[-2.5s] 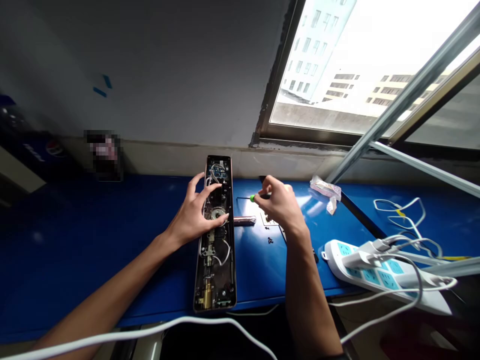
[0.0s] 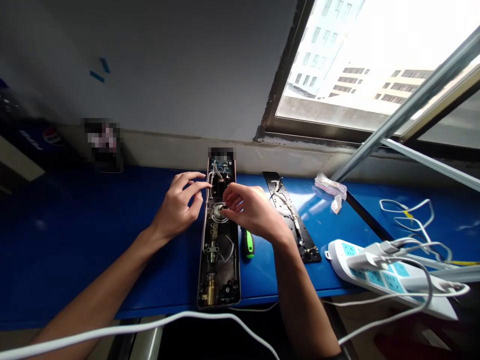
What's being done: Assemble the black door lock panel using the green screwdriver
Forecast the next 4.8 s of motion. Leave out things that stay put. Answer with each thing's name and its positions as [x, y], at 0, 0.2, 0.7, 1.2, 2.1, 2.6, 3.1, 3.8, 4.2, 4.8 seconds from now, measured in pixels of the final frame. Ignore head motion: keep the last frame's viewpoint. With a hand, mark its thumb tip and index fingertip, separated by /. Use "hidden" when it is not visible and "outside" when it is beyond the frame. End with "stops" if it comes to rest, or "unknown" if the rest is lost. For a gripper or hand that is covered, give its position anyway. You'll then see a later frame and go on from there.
green and black screwdriver: [248, 241] [248, 241] [248, 241] [248, 238] [295, 180] [293, 182] [292, 181] [266, 176] [259, 174] [230, 174]
left hand: [200, 192]/[213, 188] [203, 195]/[215, 189] [210, 200]/[221, 194] [225, 210]/[236, 204] [262, 221]/[262, 226] [263, 225]/[265, 230] [263, 224]/[267, 227] [216, 220]/[219, 214] [214, 219]/[217, 218] [211, 220]/[214, 220]
right hand: [224, 212]/[225, 206] [221, 213]/[220, 208] [215, 212]/[219, 211] [243, 228]/[249, 224] [289, 174]/[296, 163] [286, 178]/[291, 168] [283, 178]/[289, 166] [263, 162]/[277, 144] [252, 164]/[273, 143] [227, 186]/[239, 132]

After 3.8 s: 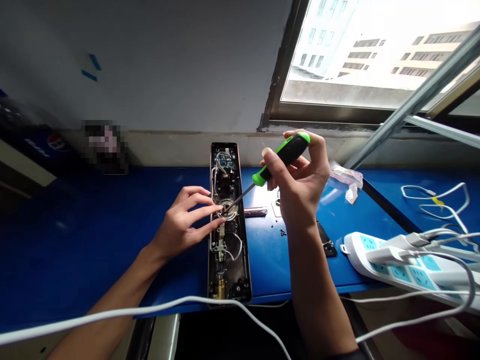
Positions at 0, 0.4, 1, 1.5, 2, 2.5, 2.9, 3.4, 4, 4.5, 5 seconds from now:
green and black screwdriver: [273, 168] [262, 167] [215, 168] hidden hidden hidden hidden hidden hidden hidden hidden
left hand: [221, 218]/[224, 212] [219, 217]/[222, 216] [217, 218]/[220, 218] [201, 223]/[218, 226] [200, 218]/[214, 221] [199, 219]/[210, 224] [200, 218]/[211, 222] [201, 218]/[213, 222] [200, 217]/[210, 223] [201, 218]/[211, 223] [204, 220]/[212, 224]
right hand: [268, 153]/[284, 131] [256, 155]/[280, 129] [229, 183]/[238, 117] [216, 200]/[210, 147] [211, 202]/[182, 166] [202, 209]/[186, 182] [205, 207]/[184, 184] [217, 199]/[185, 174] [204, 211]/[182, 185] [210, 205]/[180, 172] [206, 215]/[164, 184]

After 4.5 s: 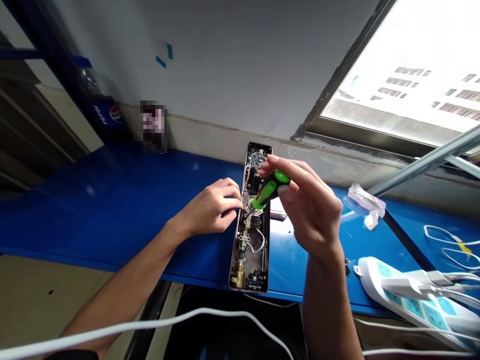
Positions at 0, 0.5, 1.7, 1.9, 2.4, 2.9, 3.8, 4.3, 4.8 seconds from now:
green and black screwdriver: [265, 193] [263, 193] [324, 196] [326, 195] [350, 195] [332, 189] [314, 191] [307, 192] [314, 194]
left hand: [235, 206]/[243, 213] [237, 208]/[243, 214] [283, 221]/[290, 224] [281, 221]/[290, 224] [269, 223]/[282, 219] [262, 225]/[267, 223] [267, 230]/[269, 220] [256, 216]/[267, 215] [256, 215]/[266, 215]
right hand: [273, 194]/[270, 161] [266, 202]/[264, 167] [316, 196]/[319, 178] [319, 194]/[321, 176] [341, 189]/[361, 161] [324, 185]/[353, 152] [300, 196]/[322, 165] [309, 192]/[311, 163] [318, 193]/[315, 165]

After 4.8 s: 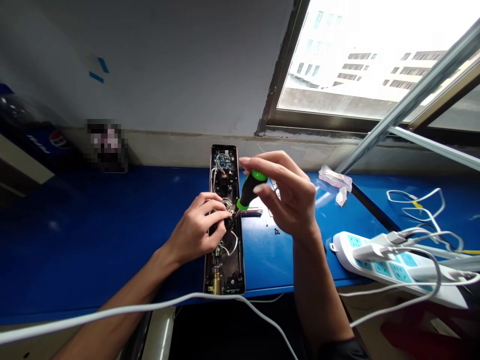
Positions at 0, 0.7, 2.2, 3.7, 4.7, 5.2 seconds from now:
green and black screwdriver: [248, 192] [250, 191] [264, 180] [272, 177] [211, 181] [212, 190]
left hand: [224, 219]/[234, 217] [225, 219]/[234, 217] [226, 219]/[237, 212] [231, 228]/[232, 226] [219, 227]/[217, 219] [205, 222]/[217, 215]
right hand: [254, 189]/[242, 163] [247, 193]/[241, 164] [255, 188]/[268, 148] [263, 177]/[290, 139] [212, 197]/[203, 152] [213, 190]/[200, 160]

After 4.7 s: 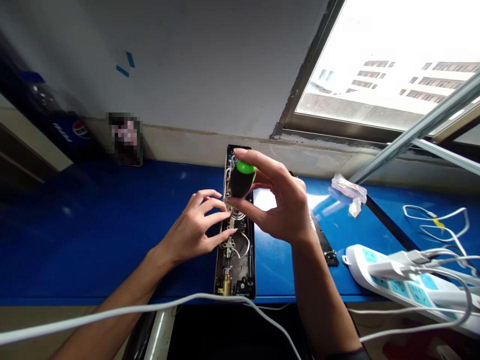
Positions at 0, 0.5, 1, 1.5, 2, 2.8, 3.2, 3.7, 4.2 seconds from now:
green and black screwdriver: [240, 183] [242, 192] [242, 189] [245, 188] [250, 193] [248, 188] [245, 186] [244, 188] [285, 176]
left hand: [233, 228]/[231, 220] [219, 222]/[231, 216] [216, 220]/[231, 218] [217, 220]/[231, 218] [218, 219]/[230, 218] stops
right hand: [236, 199]/[237, 152] [242, 192]/[235, 160] [249, 185]/[234, 157] [254, 185]/[237, 154] [244, 191]/[234, 162] [253, 183]/[234, 156] [249, 184]/[228, 153] [242, 186]/[224, 160] [269, 177]/[290, 140]

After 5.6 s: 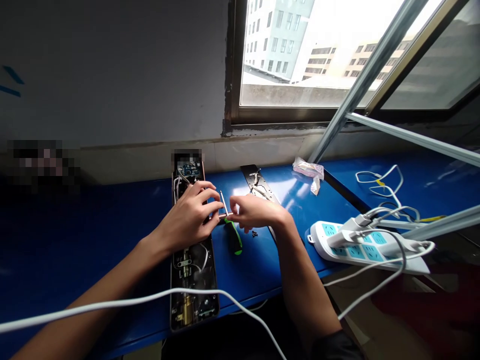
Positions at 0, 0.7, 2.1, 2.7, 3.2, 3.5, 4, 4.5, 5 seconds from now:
square metal cover plate: hidden [249, 209] [193, 230] stops
short white connector cable: [262, 190] [262, 190] [262, 190] [260, 190] [259, 190] [259, 207] [231, 209] [226, 171] [231, 190]
left hand: [220, 211]/[226, 211] [231, 218]/[235, 220] [171, 217]/[182, 212] [191, 216]/[204, 212] [238, 215]/[243, 219] [226, 197]/[235, 189] [194, 166]/[197, 156] [179, 151]/[181, 158] [182, 165]/[181, 151]
right hand: [230, 218]/[233, 216] [250, 207]/[244, 203] [189, 226]/[186, 219] [236, 177]/[234, 180] [257, 193]/[253, 184] [249, 182]/[246, 178] [187, 156]/[187, 148] [183, 170]/[181, 168] [203, 172]/[196, 172]

